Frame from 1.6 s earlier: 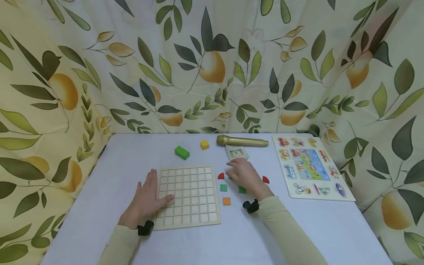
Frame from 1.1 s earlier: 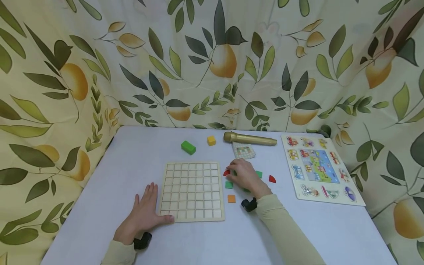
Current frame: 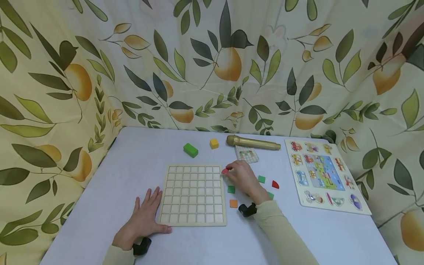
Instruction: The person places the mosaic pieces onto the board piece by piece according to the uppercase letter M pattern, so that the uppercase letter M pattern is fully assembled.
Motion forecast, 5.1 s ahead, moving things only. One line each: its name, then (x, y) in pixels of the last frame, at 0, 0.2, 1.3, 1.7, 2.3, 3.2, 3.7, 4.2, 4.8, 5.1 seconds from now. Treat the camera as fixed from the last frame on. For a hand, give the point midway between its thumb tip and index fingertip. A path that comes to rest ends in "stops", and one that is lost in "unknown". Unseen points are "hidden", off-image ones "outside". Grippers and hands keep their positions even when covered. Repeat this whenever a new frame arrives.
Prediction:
red quarter-circle tile: (225, 172) (220, 171) (182, 181) (178, 182) stops
right hand: (232, 171) (228, 172) (189, 180) (186, 182) (185, 182) (196, 178) (231, 171) (246, 175) stops

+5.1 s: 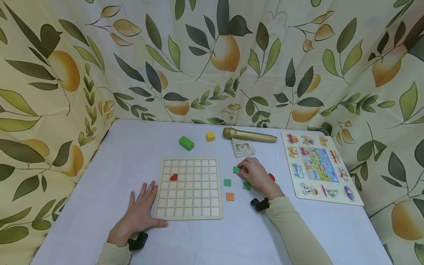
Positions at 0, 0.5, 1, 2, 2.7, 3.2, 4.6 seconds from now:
green square tile: (236, 170) (233, 167) (222, 167) (191, 173) (181, 176) stops
right hand: (244, 171) (241, 167) (230, 167) (199, 173) (190, 176) (190, 176) (213, 168)

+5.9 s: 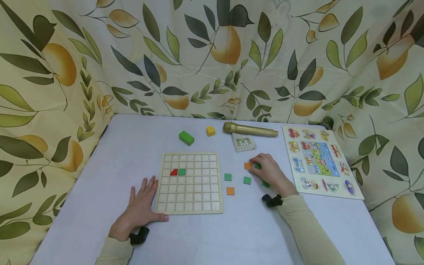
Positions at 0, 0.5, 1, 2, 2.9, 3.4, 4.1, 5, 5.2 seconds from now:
orange square tile: (247, 166) (248, 166) (244, 164) (220, 164) (196, 171) (190, 172) stops
right hand: (256, 165) (256, 166) (251, 163) (227, 164) (204, 171) (198, 172) (197, 172) (218, 165) (225, 163)

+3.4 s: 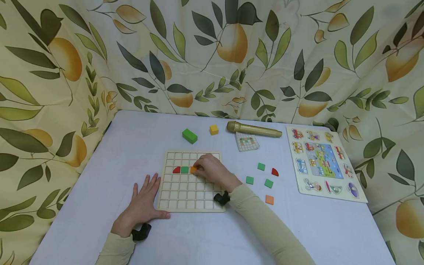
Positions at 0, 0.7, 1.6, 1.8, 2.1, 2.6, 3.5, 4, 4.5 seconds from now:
green square tile: (262, 166) (262, 166) (262, 166) (262, 166) (262, 166) (262, 166) (262, 165) (260, 164) (248, 161)
right hand: (201, 170) (200, 171) (221, 164) (228, 162) (244, 160) (261, 162) (268, 166) (267, 165) (255, 163)

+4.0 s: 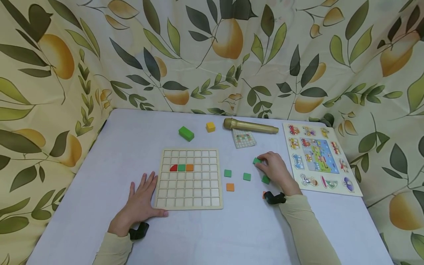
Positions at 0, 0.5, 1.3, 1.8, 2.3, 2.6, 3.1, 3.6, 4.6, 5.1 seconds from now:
green square tile: (256, 161) (245, 158) (218, 159) (204, 164) (199, 167) stops
right hand: (263, 161) (251, 160) (225, 159) (211, 164) (205, 167) (204, 168) (204, 168) (216, 164) (268, 163) (278, 167)

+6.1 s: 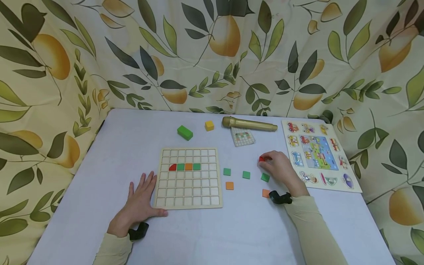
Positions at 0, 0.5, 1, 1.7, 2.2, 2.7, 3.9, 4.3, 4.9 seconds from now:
red quarter-circle tile: (262, 158) (240, 156) (219, 158) (206, 163) stops
green square tile: (227, 172) (227, 172) (227, 172) (227, 172) (227, 172) (227, 172) (226, 171) (226, 170) (212, 164)
right hand: (267, 161) (245, 158) (224, 161) (211, 167) (210, 166) (221, 160) (234, 172) (234, 171) (219, 165)

